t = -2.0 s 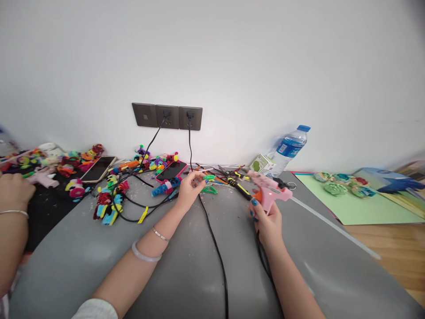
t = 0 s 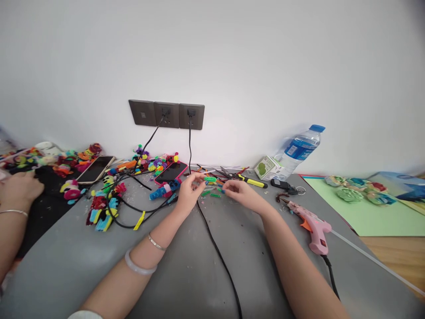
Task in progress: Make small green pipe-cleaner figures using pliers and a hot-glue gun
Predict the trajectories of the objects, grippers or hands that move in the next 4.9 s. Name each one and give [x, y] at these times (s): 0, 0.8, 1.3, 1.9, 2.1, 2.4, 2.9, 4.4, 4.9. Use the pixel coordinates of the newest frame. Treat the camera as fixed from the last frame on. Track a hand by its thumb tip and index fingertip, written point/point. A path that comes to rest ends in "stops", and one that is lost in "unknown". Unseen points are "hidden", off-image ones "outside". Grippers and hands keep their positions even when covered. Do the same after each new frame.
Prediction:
green pipe-cleaner figure: [210, 179] [217, 189] [217, 190] [217, 190] [217, 190] [217, 190] [217, 190] [187, 172] [180, 167]
left hand: [206, 183]/[206, 180] [214, 192]/[213, 189] [215, 191]/[212, 188] [215, 191]/[213, 187] [214, 190]/[213, 187] [214, 190]/[213, 187] [215, 190]/[213, 188] [184, 173]/[183, 171] [178, 168]/[175, 166]
right hand: [222, 192]/[223, 194] [223, 184]/[224, 186] [221, 187]/[222, 189] [220, 187]/[221, 190] [219, 188]/[221, 191] [219, 188]/[221, 192] [218, 188]/[220, 192] [235, 172]/[232, 179] [238, 170]/[236, 179]

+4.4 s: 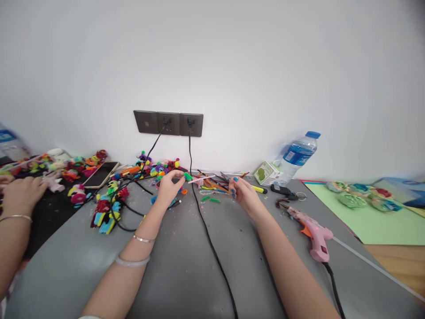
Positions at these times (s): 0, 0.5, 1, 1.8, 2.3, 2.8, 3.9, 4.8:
green pipe-cleaner figure: [187, 177] [180, 172] [173, 168] [192, 176] [175, 169] [174, 172] [213, 189] [215, 191]
left hand: [184, 178]/[184, 176] [179, 172]/[176, 171] [170, 172]/[171, 169] [188, 180]/[188, 176] [173, 175]/[174, 171] [172, 176]/[172, 173] [211, 190]/[207, 189] [215, 192]/[212, 192]
right hand: [233, 177]/[231, 184] [236, 175]/[235, 184] [235, 176]/[235, 186] [230, 179]/[232, 184] [227, 186]/[228, 181] [228, 185]/[228, 181] [214, 194]/[215, 185] [217, 192]/[215, 191]

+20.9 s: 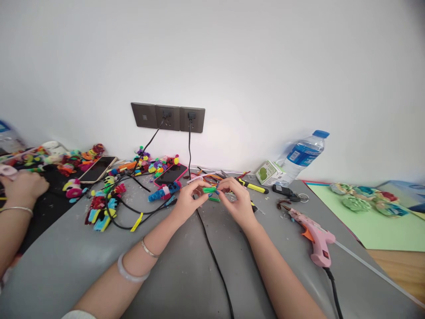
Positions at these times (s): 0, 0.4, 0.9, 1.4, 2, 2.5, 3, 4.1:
pink hot-glue gun: [319, 237] [319, 237] [319, 237] [319, 237] [319, 237] [319, 237] hidden [271, 213]
right hand: [219, 189]/[218, 193] [219, 190]/[217, 193] [217, 192]/[215, 188] [216, 193]/[216, 190] [234, 184]/[230, 187] [324, 226]/[322, 232] unknown

